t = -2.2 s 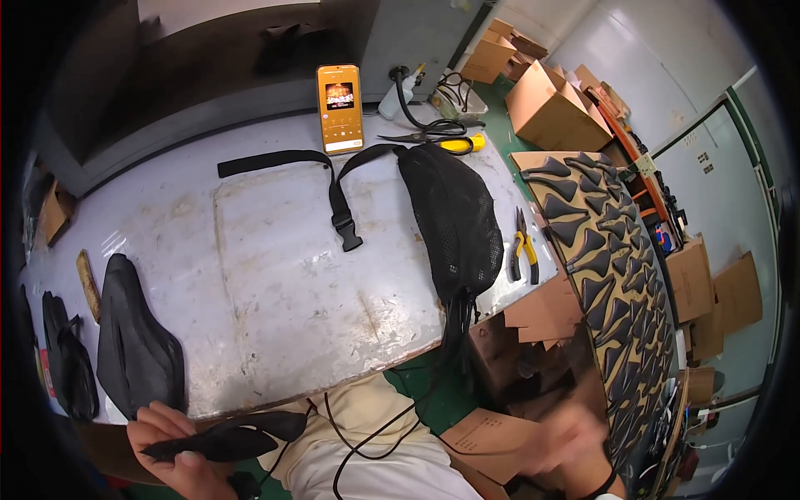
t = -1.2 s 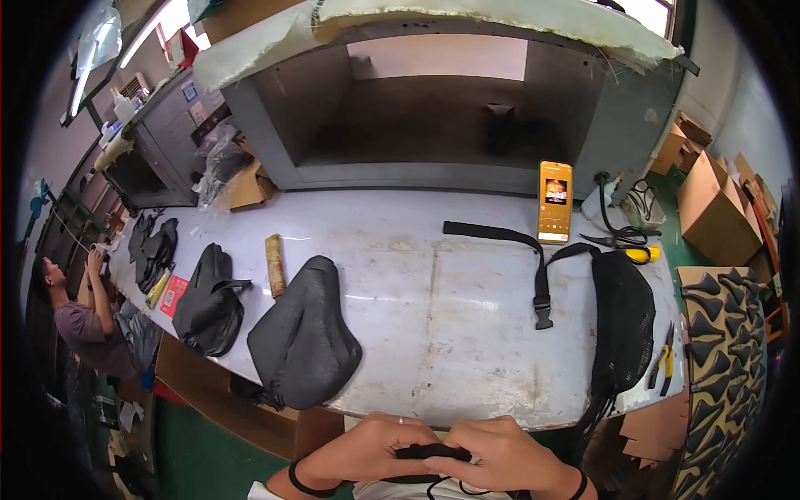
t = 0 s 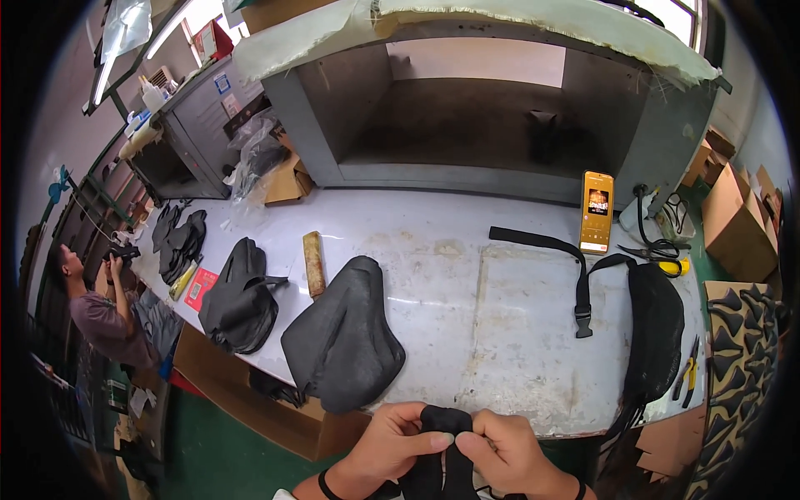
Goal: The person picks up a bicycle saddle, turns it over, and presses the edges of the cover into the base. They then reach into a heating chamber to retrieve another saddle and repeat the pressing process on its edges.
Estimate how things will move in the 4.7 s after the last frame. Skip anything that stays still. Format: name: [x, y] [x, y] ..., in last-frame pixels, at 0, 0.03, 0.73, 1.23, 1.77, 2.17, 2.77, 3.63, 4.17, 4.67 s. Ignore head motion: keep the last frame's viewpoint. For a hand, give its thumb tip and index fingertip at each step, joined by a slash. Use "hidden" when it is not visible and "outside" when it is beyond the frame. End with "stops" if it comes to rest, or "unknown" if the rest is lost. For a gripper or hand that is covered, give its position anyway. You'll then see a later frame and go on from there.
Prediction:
black bicycle saddle with loose-edged cover: [441, 469] [443, 471] [450, 474] [446, 476] [426, 452] [417, 450] [433, 475] [441, 481] [454, 469] [449, 478]
left hand: [444, 435]/[452, 418] [443, 434]/[451, 418] [464, 424]/[466, 416] [466, 416]/[470, 410] [429, 387]/[435, 377] [412, 380]/[419, 370] [442, 418]/[449, 407] [435, 434]/[431, 437] [452, 441]/[440, 454] [460, 454]/[451, 457]
right hand: [457, 435]/[473, 444] [455, 434]/[473, 444] [481, 431]/[466, 442] [476, 455]/[462, 461] [453, 465]/[452, 478] [451, 488]/[447, 491] [446, 464]/[447, 459] [458, 443]/[451, 427] [480, 426]/[477, 419] [474, 429]/[474, 414]

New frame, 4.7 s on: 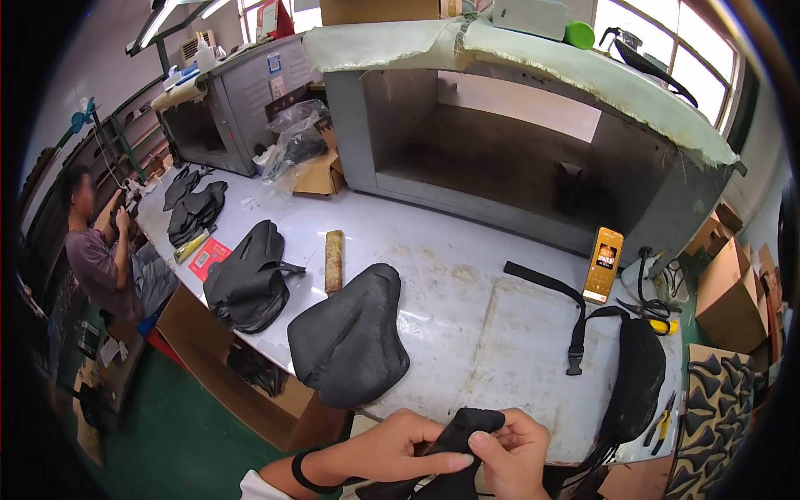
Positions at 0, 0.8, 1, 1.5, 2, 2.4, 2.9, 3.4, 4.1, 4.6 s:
black bicycle saddle with loose-edged cover: [446, 477] [436, 402] [449, 394] [440, 419] [464, 388] [451, 405] [397, 423] [407, 428] [398, 452] [399, 466]
left hand: [460, 456]/[446, 460] [433, 418]/[424, 419] [448, 435]/[449, 427] [430, 411]/[430, 422] [459, 445]/[472, 435] [455, 461]/[457, 455] [411, 448]/[407, 436] [424, 452]/[437, 446] [430, 454]/[428, 441] [434, 484]/[430, 473]
right hand: [477, 433]/[479, 420] [452, 439]/[454, 404] [464, 439]/[465, 408] [473, 448]/[452, 421] [475, 430]/[471, 396] [462, 440]/[459, 408] [484, 441]/[507, 387] [458, 444]/[471, 431] [469, 440]/[473, 460] [472, 441]/[465, 460]

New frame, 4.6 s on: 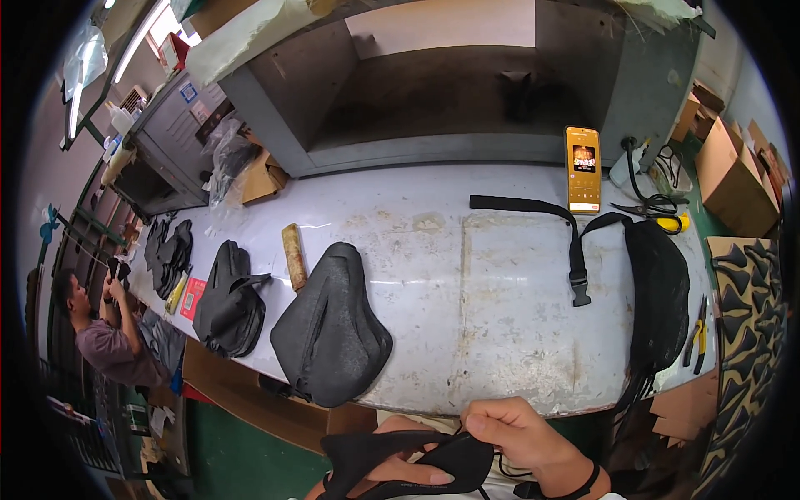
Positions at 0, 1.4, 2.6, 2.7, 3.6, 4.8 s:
black bicycle saddle with loose-edged cover: [400, 460] [403, 437] [445, 435] [423, 435] [434, 412] [482, 423]
left hand: [445, 470]/[443, 456] [448, 413]/[454, 406] [405, 398]/[400, 391] [394, 393]/[390, 387] [407, 432]/[410, 421] [445, 431]/[440, 446]
right hand: [470, 420]/[469, 441] [483, 412]/[473, 435] [504, 409]/[515, 408] [504, 402]/[514, 382] [451, 455]/[468, 409] [470, 458]/[464, 430]

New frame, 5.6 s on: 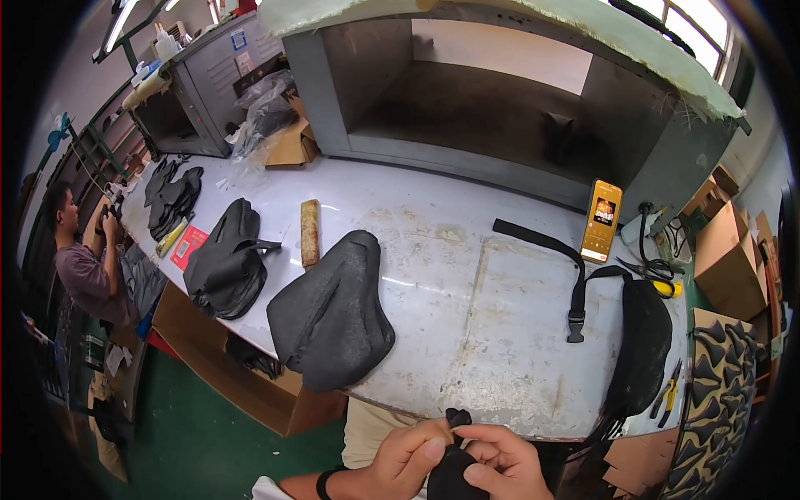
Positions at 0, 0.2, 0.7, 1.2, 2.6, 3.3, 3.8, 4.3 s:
black bicycle saddle with loose-edged cover: [455, 475] [456, 468] [473, 452] [488, 440] [582, 427] [438, 324] [270, 376] hidden
left hand: [444, 441]/[447, 452] [447, 426]/[444, 445] [455, 421]/[459, 440] [471, 420]/[458, 440] [474, 414]/[492, 414] [414, 393]/[445, 417] [401, 392]/[417, 406] [389, 371]/[409, 395]
right hand: [469, 467]/[462, 424] [466, 472]/[467, 417] [488, 448]/[496, 391] [501, 437]/[518, 373] [664, 395]/[627, 362] [450, 449]/[459, 414] [369, 466]/[362, 439] [482, 455]/[482, 448]

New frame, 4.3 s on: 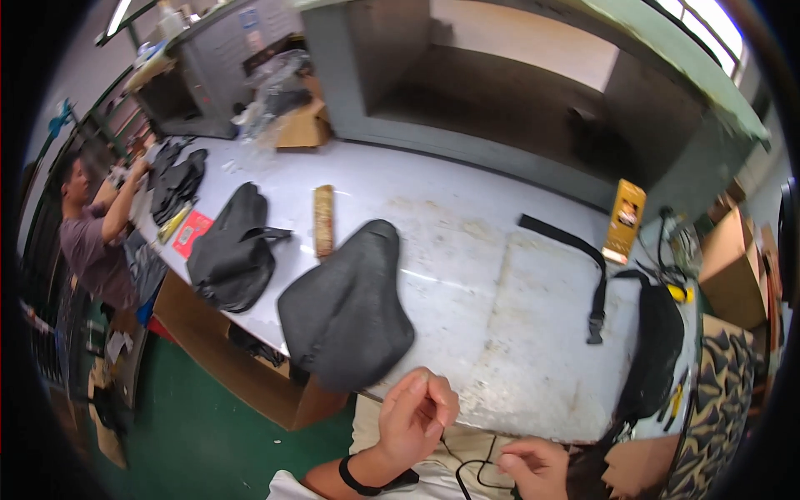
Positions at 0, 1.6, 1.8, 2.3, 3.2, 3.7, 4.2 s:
left hand: [416, 375]/[436, 400] [393, 145]/[393, 148] [381, 124]/[384, 120] [572, 498]/[593, 442] [584, 482]/[577, 478] [573, 475]/[557, 478] [432, 398]/[431, 395]
right hand: [502, 458]/[502, 450] [414, 467]/[402, 460] [410, 472]/[405, 456] [750, 311]/[746, 319] [704, 228]/[697, 231] [760, 299]/[754, 315] [598, 453]/[605, 448]

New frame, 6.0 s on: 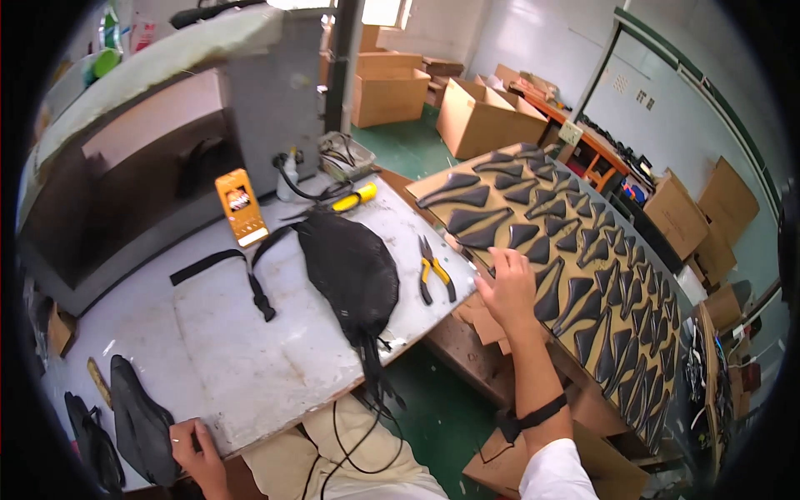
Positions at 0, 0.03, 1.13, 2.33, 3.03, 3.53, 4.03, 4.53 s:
black bicycle saddle with center cutout: hidden hidden [547, 206] [210, 404] [258, 460] [269, 458] [221, 397] [204, 401]
left hand: [196, 427]/[196, 428] [198, 428]/[198, 429] [202, 433]/[198, 430] [213, 415]/[230, 427] [222, 441]/[227, 440] [229, 438]/[236, 438] [182, 402]/[171, 391] [178, 419]/[159, 405]
right hand: [483, 276]/[495, 254] [485, 277]/[499, 255] [574, 202]/[569, 194] [220, 434]/[209, 417] [264, 393]/[270, 406] [272, 404]/[283, 413] [351, 421]/[357, 420] [369, 415]/[365, 404]

